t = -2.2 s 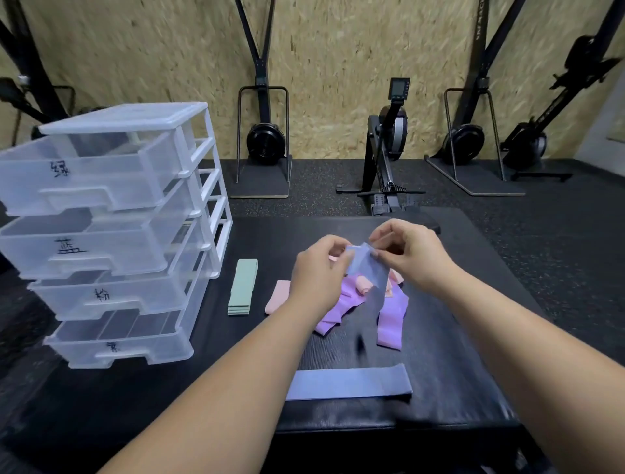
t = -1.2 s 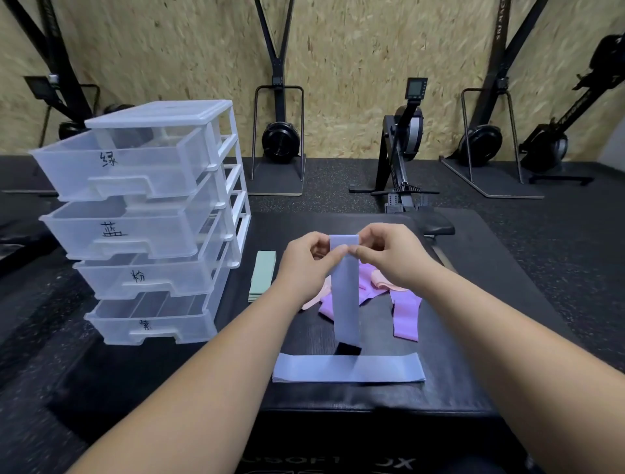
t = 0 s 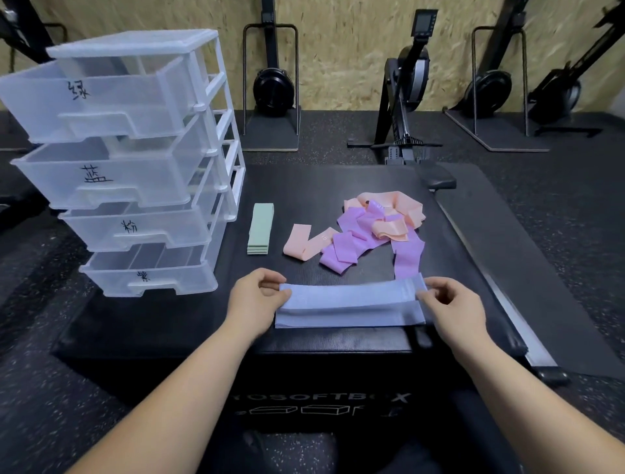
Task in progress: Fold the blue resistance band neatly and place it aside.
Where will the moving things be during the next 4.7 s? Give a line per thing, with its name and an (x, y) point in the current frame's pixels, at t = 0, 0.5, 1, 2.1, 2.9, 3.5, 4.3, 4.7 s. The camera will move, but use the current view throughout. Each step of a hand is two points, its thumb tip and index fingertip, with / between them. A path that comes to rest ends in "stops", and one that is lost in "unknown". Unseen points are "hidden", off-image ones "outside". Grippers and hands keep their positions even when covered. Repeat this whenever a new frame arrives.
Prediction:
blue resistance band: (352, 295) (350, 313) (350, 314) (351, 313) hidden hidden hidden hidden
stack of blue resistance bands: (350, 318) (350, 318) (350, 318) (351, 316) (365, 312) (335, 302) (288, 310) (292, 311)
left hand: (288, 291)/(285, 282) (286, 308)/(289, 297) (293, 329)/(297, 306) (306, 328)/(308, 308) (366, 292)/(371, 291) (328, 290)/(326, 284) (245, 308)/(245, 301) (266, 310)/(279, 300)
right hand: (419, 293)/(422, 287) (414, 317)/(416, 303) (404, 329)/(398, 307) (409, 315)/(417, 304) (375, 294)/(383, 280) (344, 325)/(351, 272) (318, 327)/(315, 292) (315, 327)/(314, 306)

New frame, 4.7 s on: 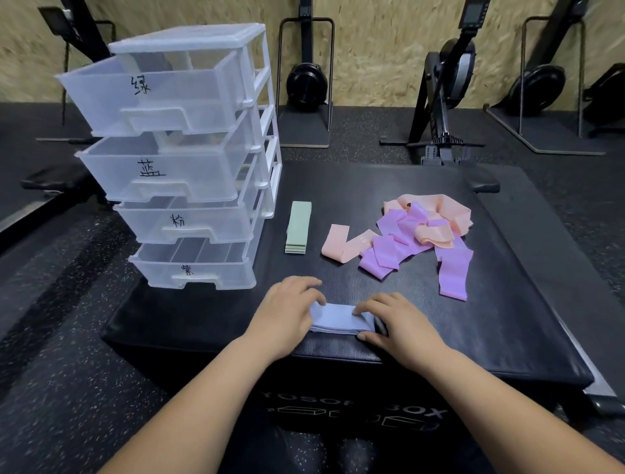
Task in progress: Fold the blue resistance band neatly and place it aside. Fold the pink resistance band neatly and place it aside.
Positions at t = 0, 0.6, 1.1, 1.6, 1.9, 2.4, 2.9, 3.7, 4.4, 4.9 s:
stack of blue resistance bands: (339, 319) (342, 318) (323, 291) (292, 281) (289, 280) (294, 270) (301, 282) stops
pink resistance band: (347, 245) (347, 245) (347, 245) (347, 245) (347, 245) (347, 245) (347, 245) (347, 245) (355, 238) (362, 266)
left hand: (306, 313)/(320, 303) (324, 329)/(323, 312) (313, 303)/(310, 292) (288, 284)/(279, 278) (285, 288)/(282, 275) (290, 284)/(289, 274) (321, 285)/(319, 271) (370, 289)/(365, 270) (333, 260)/(343, 259) (374, 283)/(368, 281)
right hand: (356, 334)/(356, 312) (356, 323)/(372, 295) (347, 288)/(334, 275) (306, 261)/(302, 243) (301, 267)/(298, 256) (319, 270)/(317, 263) (372, 290)/(368, 278) (391, 291)/(395, 271) (402, 283)/(405, 282) (376, 306)/(381, 282)

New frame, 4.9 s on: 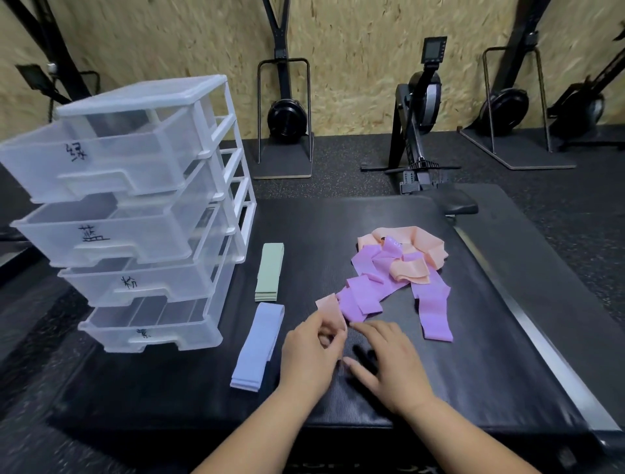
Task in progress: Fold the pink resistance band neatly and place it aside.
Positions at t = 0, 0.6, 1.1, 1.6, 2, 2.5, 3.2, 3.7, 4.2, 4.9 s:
pink resistance band: (331, 315) (380, 352) (369, 348) (417, 367) (417, 377) (421, 381) (397, 367) stops
left hand: (343, 334)/(337, 333) (351, 351)/(350, 327) (348, 352)/(344, 336) (346, 352)/(345, 331) (348, 347)/(346, 341) (361, 378)/(351, 368) (331, 347)/(332, 332) (359, 334)/(345, 316) stops
right hand: (348, 359)/(353, 331) (405, 363)/(411, 349) (382, 361)/(389, 356) (480, 377)/(495, 379) (494, 374)/(495, 361) (500, 377)/(497, 367) (475, 367)/(469, 349) (408, 304)/(407, 284) (411, 267)/(400, 261) (419, 292)/(420, 294)

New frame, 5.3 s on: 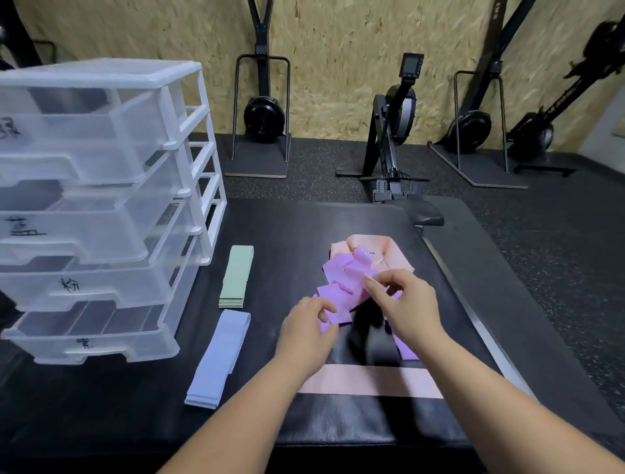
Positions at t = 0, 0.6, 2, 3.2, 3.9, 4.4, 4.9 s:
pink resistance band: (376, 285) (341, 303) (362, 337) (362, 378) (364, 381) (370, 381) (370, 381)
pink resistance band: hidden hidden (377, 308) (377, 308) (377, 308) (377, 308) (369, 298)
left hand: (332, 325)/(334, 316) (312, 304)/(317, 301) (312, 358)/(313, 342) (298, 376)/(300, 354) (303, 395)/(307, 365) (328, 350)/(325, 321) (337, 342)/(331, 311)
right hand: (370, 281)/(373, 290) (357, 317)/(353, 300) (424, 321)/(427, 317) (437, 383)/(438, 368) (438, 403)/(430, 385) (400, 330)/(398, 315) (371, 303)/(374, 302)

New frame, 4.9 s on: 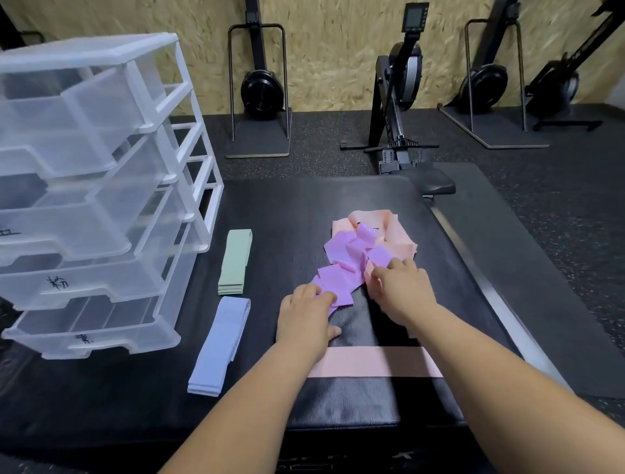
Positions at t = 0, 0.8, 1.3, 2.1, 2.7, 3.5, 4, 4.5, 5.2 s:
pink resistance band: (372, 277) (362, 276) (337, 282) (349, 288) (370, 330) (371, 363) (372, 361) (371, 362) (377, 362)
left hand: (340, 324)/(333, 293) (361, 260)/(359, 244) (338, 253)/(331, 254) (338, 298)/(326, 295) (300, 334)/(296, 338) (295, 350)/(296, 346) (316, 378)/(313, 349) (317, 378)/(313, 349) (357, 310)/(350, 274)
right hand: (375, 282)/(379, 280) (361, 262)/(369, 252) (378, 270)/(376, 269) (399, 255)/(401, 262) (449, 312)/(453, 319) (447, 354)/(462, 363) (435, 380)/(436, 355) (433, 377)/(432, 355) (398, 270)/(406, 253)

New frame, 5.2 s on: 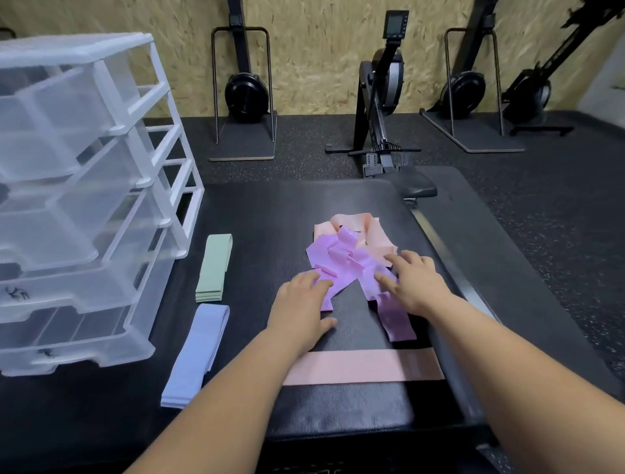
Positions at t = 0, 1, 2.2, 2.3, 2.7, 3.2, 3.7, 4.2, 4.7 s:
pink resistance band: (379, 239) (378, 233) (347, 278) (342, 277) (333, 253) (351, 311) (353, 349) (351, 364) (347, 364)
left hand: (338, 315)/(330, 278) (350, 253)/(352, 247) (326, 234)/(326, 237) (331, 229)/(329, 231) (336, 260)/(332, 252) (292, 351)/(293, 331) (276, 352)/(274, 339) (274, 364)/(277, 346) (295, 388)/(292, 355)
right hand: (378, 274)/(387, 257) (389, 208)/(395, 205) (337, 260)/(340, 249) (337, 250)/(346, 247) (343, 204)/(355, 206) (421, 285)/(425, 289) (433, 341)/(440, 352) (430, 361)/(440, 350) (410, 383)/(409, 360)

